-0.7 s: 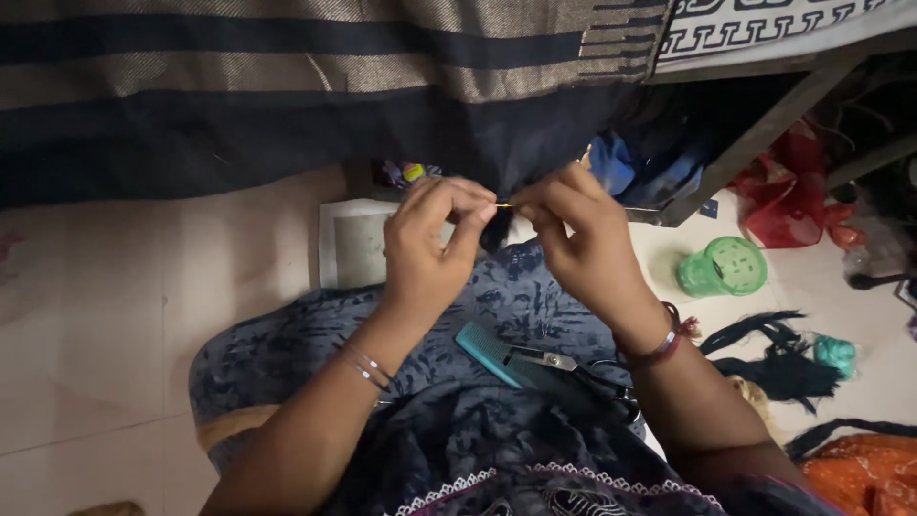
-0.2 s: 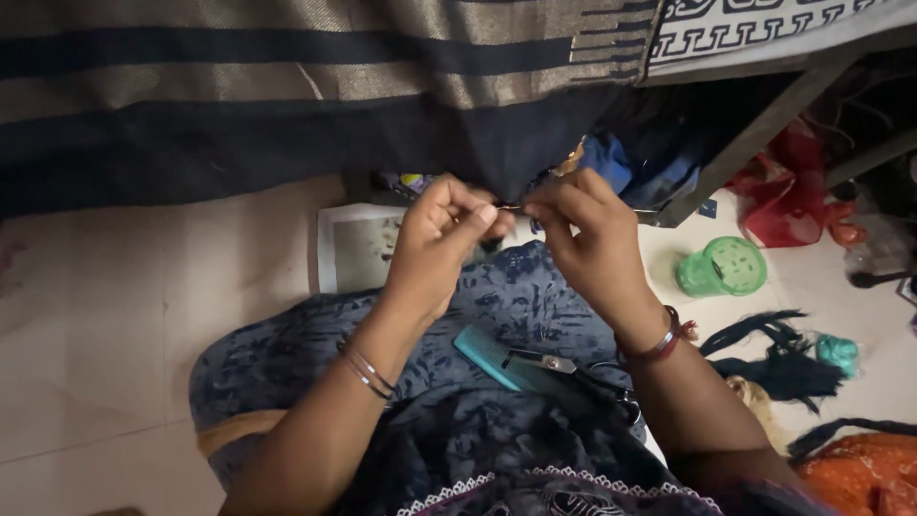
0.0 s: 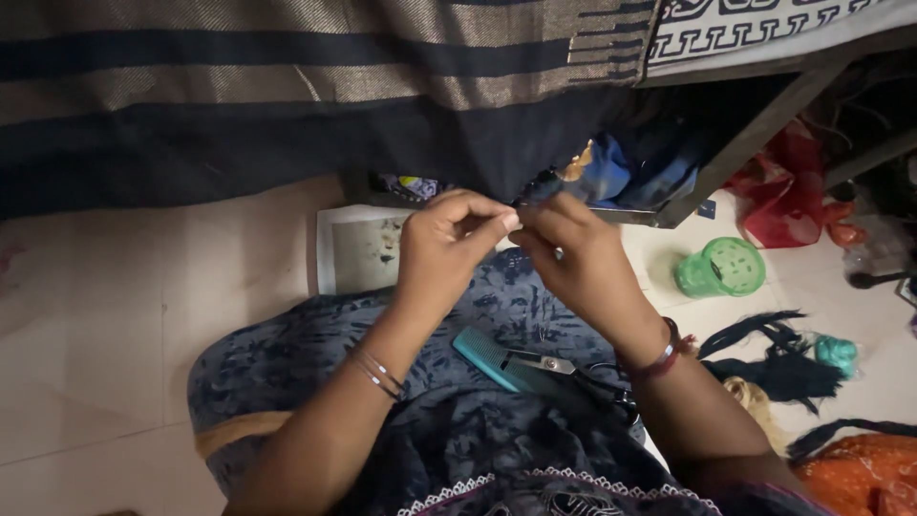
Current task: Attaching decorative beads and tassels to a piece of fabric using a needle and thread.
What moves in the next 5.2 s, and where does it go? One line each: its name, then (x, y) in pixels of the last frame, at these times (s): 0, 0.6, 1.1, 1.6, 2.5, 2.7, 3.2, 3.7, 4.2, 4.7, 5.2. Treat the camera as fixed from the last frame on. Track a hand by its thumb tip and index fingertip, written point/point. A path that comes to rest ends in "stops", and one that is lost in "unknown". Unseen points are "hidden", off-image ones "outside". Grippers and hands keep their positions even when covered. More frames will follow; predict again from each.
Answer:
black-handled metal scissors: (569, 368) (569, 368) (569, 368) (569, 368) (569, 368) (569, 368) (570, 375) (600, 381) (562, 269) (638, 245) (591, 201)
dark navy tassel thread bundle: (498, 236) (498, 239) hidden hidden (507, 239) (502, 234) (491, 223) (486, 212) (481, 203) (476, 194) (477, 218)
left hand: (510, 220)/(506, 216) (492, 211)/(491, 212) (492, 219)/(483, 211) (513, 228)/(506, 222) (489, 208)/(489, 211) (503, 226)/(497, 225) (496, 201)/(487, 195) (467, 173)/(460, 176) (457, 182)/(454, 189) (496, 161)/(483, 179) (481, 191)/(490, 191)
right hand: (523, 232)/(522, 216) (506, 213)/(511, 182) (506, 213)/(499, 198) (537, 215)/(539, 210) (538, 213)/(551, 212) (532, 227)/(539, 226) (596, 404)/(588, 377) (636, 414)/(630, 406) (588, 335)/(600, 326) (655, 307)/(669, 284) (624, 258)/(638, 218)

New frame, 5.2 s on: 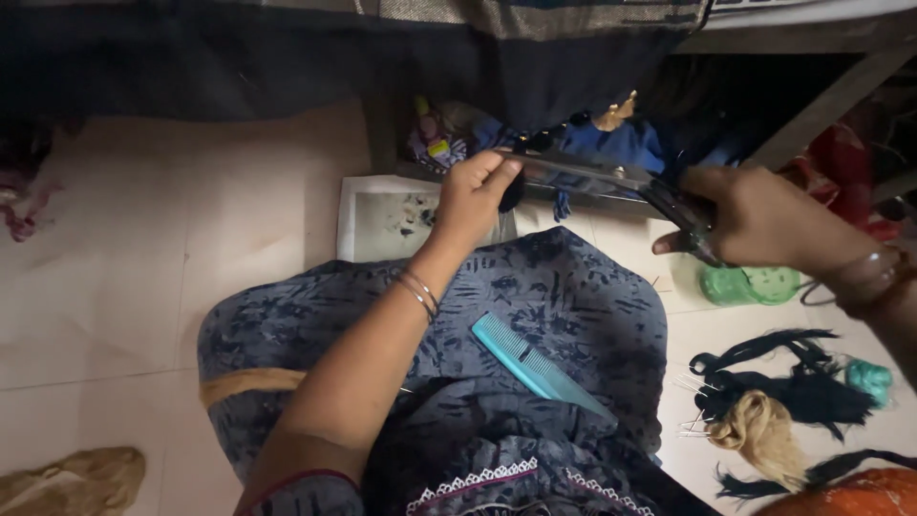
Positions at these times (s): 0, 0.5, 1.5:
black-handled metal scissors: (635, 179) (606, 174) (586, 343)
dark navy tassel thread bundle: (510, 191) (506, 194) (499, 224)
left hand: (517, 163)/(526, 164) (510, 164)/(523, 171) (474, 187)/(497, 189)
right hand: (662, 242)/(680, 203) (625, 246)/(656, 204) (522, 292)/(508, 256)

